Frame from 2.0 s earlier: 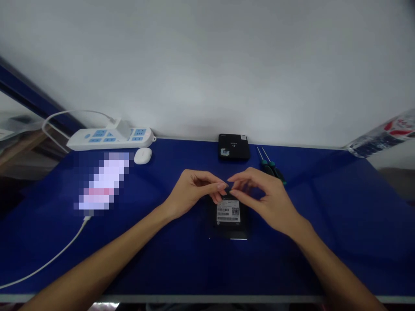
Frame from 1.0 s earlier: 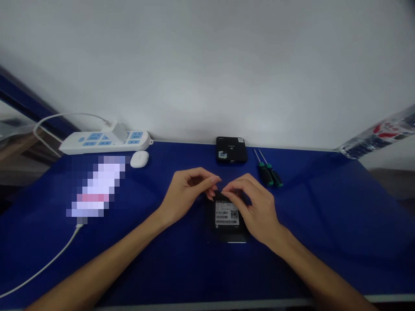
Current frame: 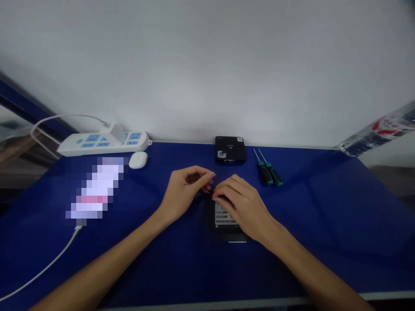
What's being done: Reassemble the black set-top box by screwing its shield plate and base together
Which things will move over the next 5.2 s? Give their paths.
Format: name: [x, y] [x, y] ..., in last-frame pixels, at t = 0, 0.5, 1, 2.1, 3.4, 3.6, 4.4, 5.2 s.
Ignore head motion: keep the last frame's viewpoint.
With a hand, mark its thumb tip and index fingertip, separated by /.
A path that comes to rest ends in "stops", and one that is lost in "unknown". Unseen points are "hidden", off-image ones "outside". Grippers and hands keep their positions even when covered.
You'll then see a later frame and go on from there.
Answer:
green and black screwdriver: [271, 170] [271, 170] [271, 170] [271, 170] [275, 169] [282, 155] [252, 185] [259, 184]
left hand: [217, 175]/[215, 178] [225, 187]/[222, 192] [227, 190]/[219, 198] [213, 170]/[215, 185] [230, 247]/[239, 186] [229, 218]/[233, 185] [230, 214]/[229, 194] [231, 213]/[228, 195]
right hand: [216, 195]/[213, 199] [227, 186]/[222, 187] [225, 190]/[224, 192] [216, 222]/[213, 227] [274, 164]/[277, 172] [280, 153]/[283, 157] [243, 189]/[242, 185] [248, 187]/[249, 183]

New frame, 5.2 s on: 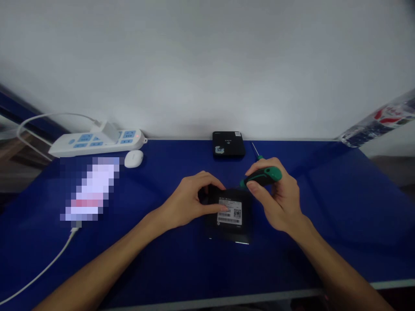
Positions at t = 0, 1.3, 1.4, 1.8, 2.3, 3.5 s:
green and black screwdriver: [257, 179] [268, 186] stops
right hand: [245, 182]/[246, 179] [272, 187]/[263, 184] [273, 186]/[266, 183] [280, 172]/[258, 200] [269, 195]/[266, 185] [278, 173]/[272, 184]

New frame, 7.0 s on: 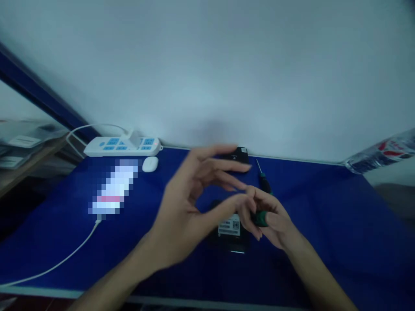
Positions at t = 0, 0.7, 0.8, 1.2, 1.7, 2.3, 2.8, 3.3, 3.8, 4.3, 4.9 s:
green and black screwdriver: [257, 218] [262, 206] [261, 211] [258, 208] [263, 208] [263, 206] [265, 204] [264, 207] [266, 203] [262, 206] [272, 210]
left hand: [234, 192]/[234, 166] [227, 209]/[229, 200] [228, 210]/[228, 200] [228, 211]/[228, 202] [228, 210]/[227, 203] [229, 211]/[229, 202] [227, 210]/[230, 201] [222, 211]/[225, 200] [223, 212]/[226, 192] [226, 226]/[229, 198] [225, 210]/[206, 212]
right hand: [263, 216]/[253, 214] [266, 214]/[255, 210] [258, 223]/[255, 207] [267, 196]/[249, 221] [272, 208]/[257, 205] [272, 212]/[259, 207] [271, 201]/[259, 204] [269, 195]/[254, 219] [268, 202]/[254, 199] [272, 204]/[254, 216] [278, 192]/[270, 233]

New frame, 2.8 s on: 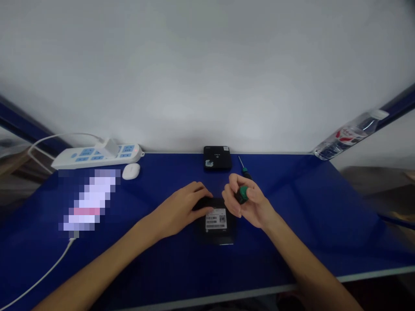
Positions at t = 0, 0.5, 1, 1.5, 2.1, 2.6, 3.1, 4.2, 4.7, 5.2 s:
green and black screwdriver: [241, 194] [240, 196] [242, 193] [237, 196] [246, 198] [253, 189] [252, 186] [240, 193] [237, 193] [241, 193]
left hand: [213, 209]/[215, 200] [208, 210]/[211, 199] [209, 211]/[211, 191] [213, 224]/[214, 198] [211, 209]/[193, 214] [205, 207]/[197, 205] [209, 243]/[220, 199] [212, 233]/[220, 204] [212, 232]/[220, 206] [211, 228]/[220, 206]
right hand: [245, 189]/[237, 195] [243, 185]/[233, 209] [241, 191]/[232, 192] [244, 191]/[232, 207] [250, 181]/[246, 219] [260, 176]/[249, 205] [262, 172]/[249, 198] [246, 180]/[246, 192] [247, 184]/[240, 190] [246, 181]/[248, 189]

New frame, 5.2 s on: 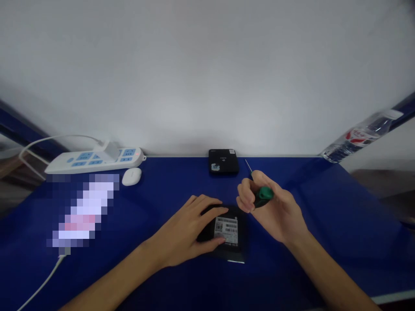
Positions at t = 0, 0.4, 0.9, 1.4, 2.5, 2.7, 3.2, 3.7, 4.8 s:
right hand: [268, 184]/[267, 194] [264, 194]/[259, 194] [269, 177]/[258, 203] [268, 180]/[257, 194] [263, 193]/[256, 196] [263, 197]/[260, 196] [263, 184]/[255, 204] [266, 182]/[258, 203] [261, 187]/[257, 203]

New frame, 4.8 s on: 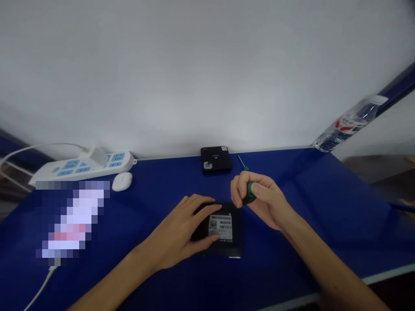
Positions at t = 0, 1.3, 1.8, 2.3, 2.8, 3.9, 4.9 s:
green and black screwdriver: [248, 194] [250, 192] [253, 190] [251, 192] [251, 193] [264, 202] [241, 225]
left hand: [216, 236]/[224, 208] [217, 235]/[223, 207] [217, 234]/[223, 207] [217, 234]/[224, 208] [216, 236]/[223, 208] [221, 257]/[225, 210] [221, 249]/[220, 205]
right hand: [247, 184]/[245, 200] [253, 186]/[245, 191] [250, 190]/[246, 193] [249, 189]/[246, 194] [253, 177]/[248, 208] [279, 185]/[268, 227] [251, 231]/[235, 220]

